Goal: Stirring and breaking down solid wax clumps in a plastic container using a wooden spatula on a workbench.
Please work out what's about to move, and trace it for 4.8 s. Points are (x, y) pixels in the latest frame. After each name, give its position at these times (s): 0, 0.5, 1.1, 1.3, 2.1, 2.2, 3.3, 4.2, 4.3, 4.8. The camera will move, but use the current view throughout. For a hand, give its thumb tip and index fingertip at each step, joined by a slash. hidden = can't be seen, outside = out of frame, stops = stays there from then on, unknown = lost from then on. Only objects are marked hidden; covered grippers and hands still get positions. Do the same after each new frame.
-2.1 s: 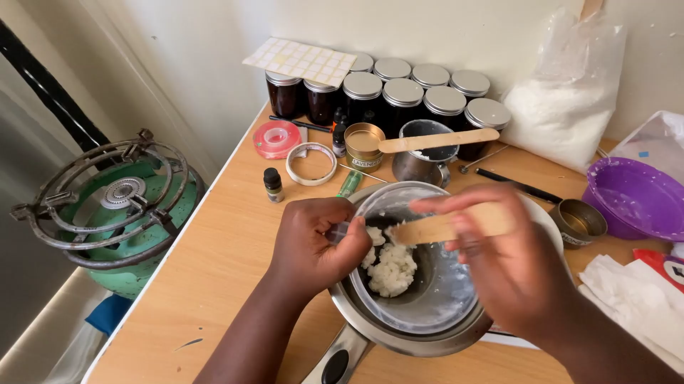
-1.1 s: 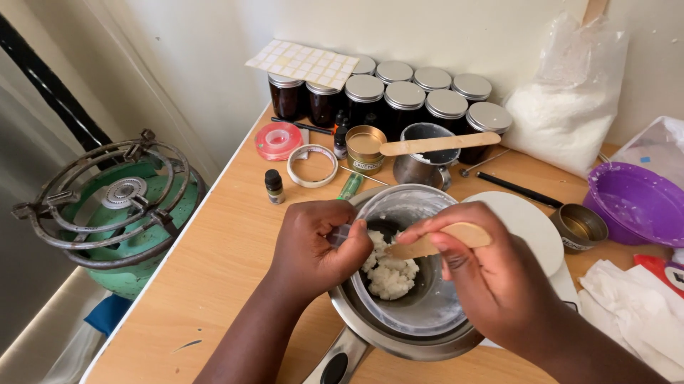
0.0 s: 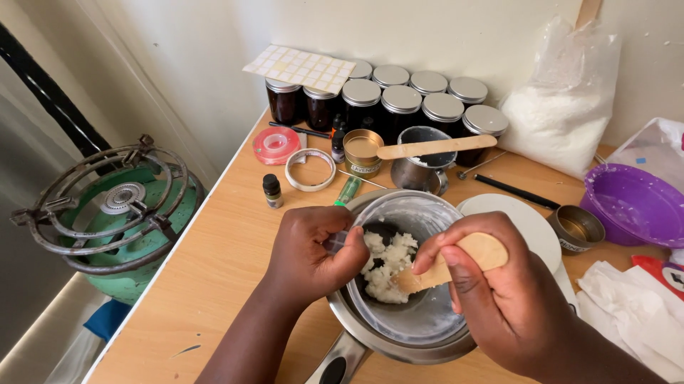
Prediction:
wooden spatula: (451, 265) (419, 275) (458, 253) (451, 243) (478, 263) (453, 266) (446, 248) (466, 250) (456, 252) (460, 258)
right hand: (455, 256)/(443, 248) (442, 307)/(434, 313) (464, 232)/(448, 230) (467, 238)/(457, 230) (487, 253)/(464, 242) (453, 262)/(430, 254) (466, 246)/(454, 240) (483, 255)/(466, 241) (474, 253)/(458, 245) (465, 253)/(439, 247)

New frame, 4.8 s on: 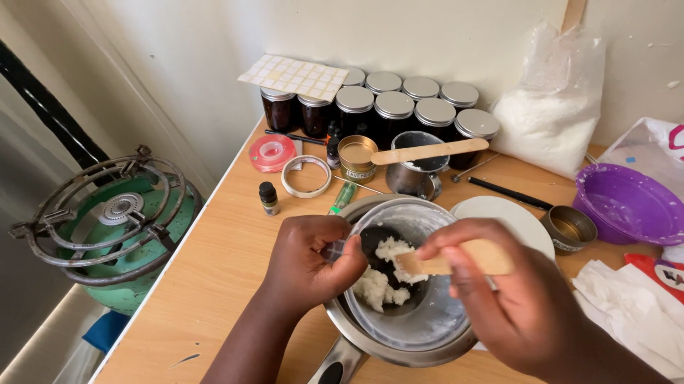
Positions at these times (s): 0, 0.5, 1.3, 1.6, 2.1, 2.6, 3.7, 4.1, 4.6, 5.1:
wooden spatula: (451, 260) (428, 266) (423, 280) (420, 301) (435, 245) (423, 275) (431, 232) (436, 249) (444, 250) (438, 249)
right hand: (456, 256)/(432, 250) (431, 263)/(410, 254) (418, 286)/(397, 278) (439, 295)/(398, 281) (450, 238)/(442, 233) (431, 273)/(408, 271) (438, 237)/(454, 230) (455, 262)/(437, 256) (457, 233)/(458, 223) (444, 247)/(452, 235)

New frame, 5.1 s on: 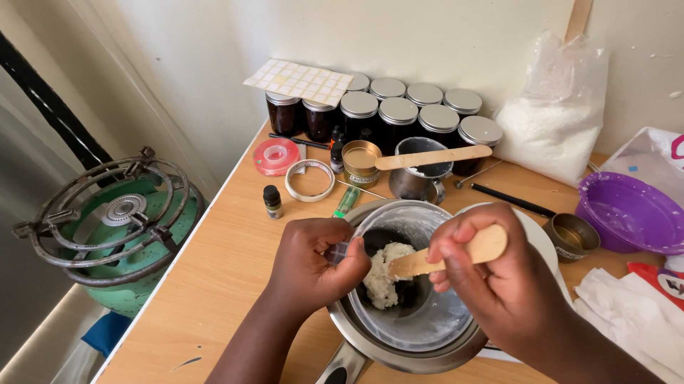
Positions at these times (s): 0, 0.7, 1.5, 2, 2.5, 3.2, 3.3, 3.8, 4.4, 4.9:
wooden spatula: (445, 256) (442, 270) (440, 264) (481, 242) (437, 265) (422, 265) (423, 277) (484, 274) (449, 272) (469, 255)
left hand: (359, 244)/(325, 262) (355, 240)/(323, 261) (359, 243)/(324, 261) (359, 243)/(322, 261) (357, 242)/(320, 260) (367, 248)/(338, 274) (366, 248)/(332, 272) (363, 246)/(333, 269) (363, 244)/(334, 270) (360, 244)/(325, 263)
right hand: (451, 253)/(459, 242) (453, 264)/(443, 256) (438, 255)/(441, 251) (478, 241)/(495, 229) (426, 270)/(442, 272) (423, 268)/(434, 259) (422, 279)/(436, 271) (483, 278)/(493, 270) (450, 280)/(465, 270) (460, 259)/(478, 248)

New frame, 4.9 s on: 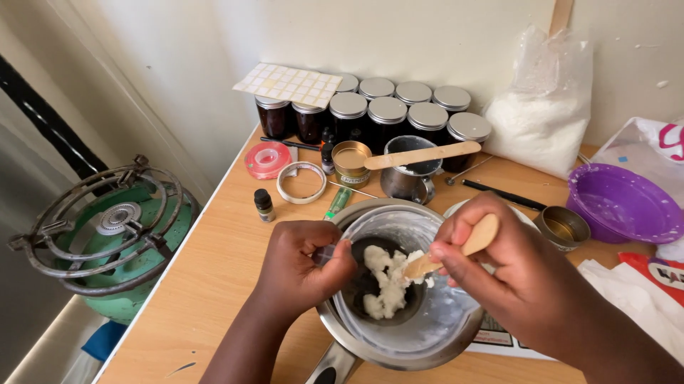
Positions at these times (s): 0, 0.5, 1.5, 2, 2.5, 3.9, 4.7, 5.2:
wooden spatula: (451, 252) (415, 271) (439, 264) (439, 246) (455, 246) (534, 182) (542, 200) (535, 183)
clear plastic measuring jug: (402, 283) (397, 279) (401, 278) (393, 269) (402, 273) (405, 290) stops
left hand: (346, 245)/(311, 264) (344, 245)/(307, 263) (344, 244)/(313, 265) (339, 234)/(307, 258) (343, 239)/(310, 259) (350, 257)/(310, 271) (348, 252)/(322, 273) (348, 258)/(310, 272)
right hand: (442, 255)/(459, 244) (405, 282)/(413, 273) (442, 260)/(457, 251) (444, 248)/(460, 238) (460, 232)/(462, 229) (580, 138)/(568, 146) (616, 159)/(607, 163) (586, 119)/(575, 140)

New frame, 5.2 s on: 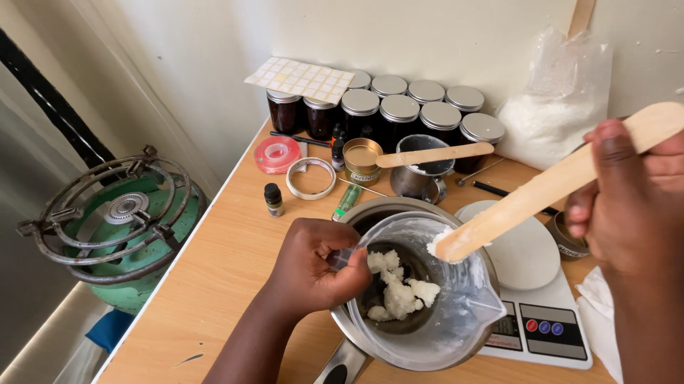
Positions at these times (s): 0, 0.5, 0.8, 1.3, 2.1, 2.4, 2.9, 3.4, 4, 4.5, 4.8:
wooden spatula: (554, 185) (572, 216) (561, 232) (559, 217) (427, 265) (508, 249) (468, 267) (425, 283) (438, 283) (421, 263) (424, 263)
clear plastic measuring jug: (420, 289) (416, 282) (410, 274) (415, 278) (414, 281) (415, 284) (412, 285) (412, 288) (409, 287) (407, 276) (405, 275)
left hand: (362, 254)/(324, 267) (355, 243)/(321, 261) (352, 239)/(316, 256) (356, 245)/(321, 261) (359, 246)/(322, 262) (360, 247)/(327, 266) (359, 249)/(328, 266) (359, 250)/(332, 268) (356, 248)/(326, 266) (354, 243)/(320, 258) (355, 241)/(328, 260)
right hand: (612, 120)/(598, 143) (681, 184)/(627, 167) (657, 192)/(641, 173) (638, 181)/(620, 171) (440, 275)/(434, 277) (528, 240)/(522, 243) (490, 266)/(488, 264) (434, 283)/(433, 280) (441, 279)/(445, 287) (422, 253)/(423, 261) (424, 254)/(421, 263)

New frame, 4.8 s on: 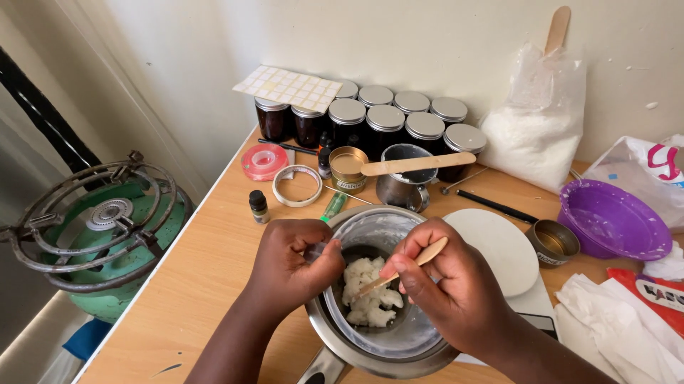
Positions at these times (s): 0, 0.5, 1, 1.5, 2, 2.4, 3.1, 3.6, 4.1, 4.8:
wooden spatula: (402, 270) (404, 269) (404, 270) (433, 256) (412, 282) (439, 254) (425, 257) (412, 266) (394, 272) (433, 258)
right hand: (401, 260)/(399, 269) (401, 259)/(401, 267) (405, 265)/(405, 264) (442, 256)/(446, 243) (415, 289)/(395, 282) (458, 252)/(450, 222) (452, 249)/(438, 245) (429, 258)/(412, 257) (408, 283)/(377, 273) (443, 245)/(422, 250)

